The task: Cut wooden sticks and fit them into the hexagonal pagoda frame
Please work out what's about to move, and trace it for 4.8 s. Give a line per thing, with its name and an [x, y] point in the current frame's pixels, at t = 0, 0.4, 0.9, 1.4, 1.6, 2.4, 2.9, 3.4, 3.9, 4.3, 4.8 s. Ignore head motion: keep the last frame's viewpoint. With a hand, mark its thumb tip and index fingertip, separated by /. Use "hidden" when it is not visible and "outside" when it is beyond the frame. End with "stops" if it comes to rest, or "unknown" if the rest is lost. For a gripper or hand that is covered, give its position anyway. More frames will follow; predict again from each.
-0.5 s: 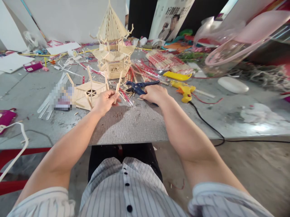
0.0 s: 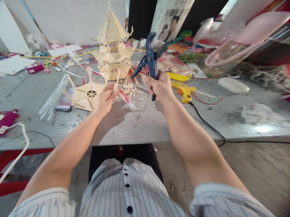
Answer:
blue pipe cutter: [150, 58] [148, 61] [145, 68] [136, 80] [131, 84] [129, 89] stops
small bunch of wooden sticks: [117, 83] [116, 83] [123, 85] [119, 88] stops
right hand: [142, 75]/[145, 76] [140, 81]/[143, 82] [139, 81]/[130, 84] [141, 92]/[138, 83] [138, 95]/[134, 85] [135, 98]/[130, 94] stops

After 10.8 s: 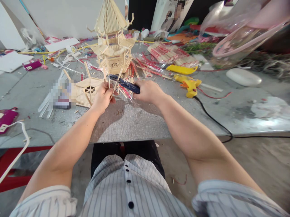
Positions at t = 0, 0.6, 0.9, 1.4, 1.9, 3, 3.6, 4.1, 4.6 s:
left hand: [113, 89]/[112, 87] [114, 85]/[112, 88] [112, 86]/[113, 85] [116, 85]/[111, 92] [116, 83]/[112, 92] [115, 82]/[112, 93] [115, 84]/[112, 93] stops
right hand: [133, 94]/[133, 90] [131, 95]/[131, 90] [132, 94]/[132, 90] [131, 95]/[130, 91] [131, 95]/[127, 89] [131, 95]/[128, 90] [131, 95]/[128, 90] [131, 95]/[128, 88] [132, 94]/[129, 84]

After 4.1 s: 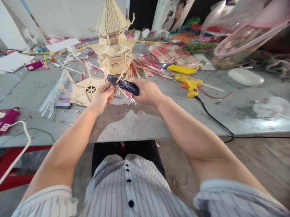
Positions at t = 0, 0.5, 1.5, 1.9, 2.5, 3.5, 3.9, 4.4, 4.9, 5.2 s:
right hand: [132, 95]/[129, 87] [132, 94]/[130, 84] [132, 95]/[132, 94] [132, 95]/[130, 89] [132, 94]/[128, 87] [132, 95]/[132, 93] [132, 95]/[132, 92] [132, 95]/[128, 88] [132, 96]/[129, 90] [132, 95]/[130, 92]

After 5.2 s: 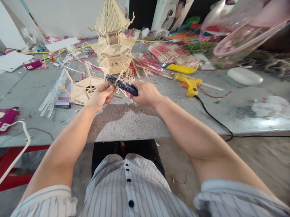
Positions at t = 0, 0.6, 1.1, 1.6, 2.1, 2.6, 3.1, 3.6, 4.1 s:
right hand: [132, 95]/[130, 91] [131, 95]/[131, 92] [131, 95]/[127, 86] [131, 95]/[127, 85] [131, 96]/[128, 89] [131, 96]/[131, 92] [131, 95]/[131, 91] [131, 94]/[128, 84] [132, 95]/[125, 82]

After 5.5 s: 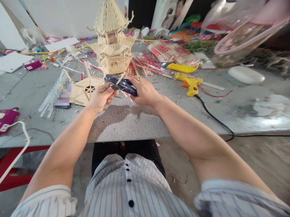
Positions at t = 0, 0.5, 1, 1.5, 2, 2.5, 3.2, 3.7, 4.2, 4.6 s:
blue pipe cutter: [123, 86] [123, 86] [123, 86] [122, 86] [124, 89] [129, 99] [129, 99] [130, 96] [131, 88] [131, 88]
small bunch of wooden sticks: [118, 83] [117, 83] [116, 83] [114, 82] [114, 83] [117, 93] [117, 94] [118, 93] [120, 96] [110, 105]
left hand: [116, 85]/[112, 94] [116, 84]/[112, 95] [115, 84]/[111, 94] [112, 82]/[111, 92] [113, 86]/[113, 94] [118, 93]/[117, 99] [118, 94]/[117, 100] [116, 95]/[116, 99] [120, 101]/[118, 99] [88, 102]/[85, 96]
right hand: [131, 96]/[123, 80] [131, 95]/[125, 83] [131, 95]/[128, 88] [130, 96]/[130, 92] [131, 100]/[130, 101] [132, 108]/[132, 108] [130, 108]/[131, 109] [127, 103]/[130, 104] [127, 93]/[139, 86] [127, 93]/[138, 85]

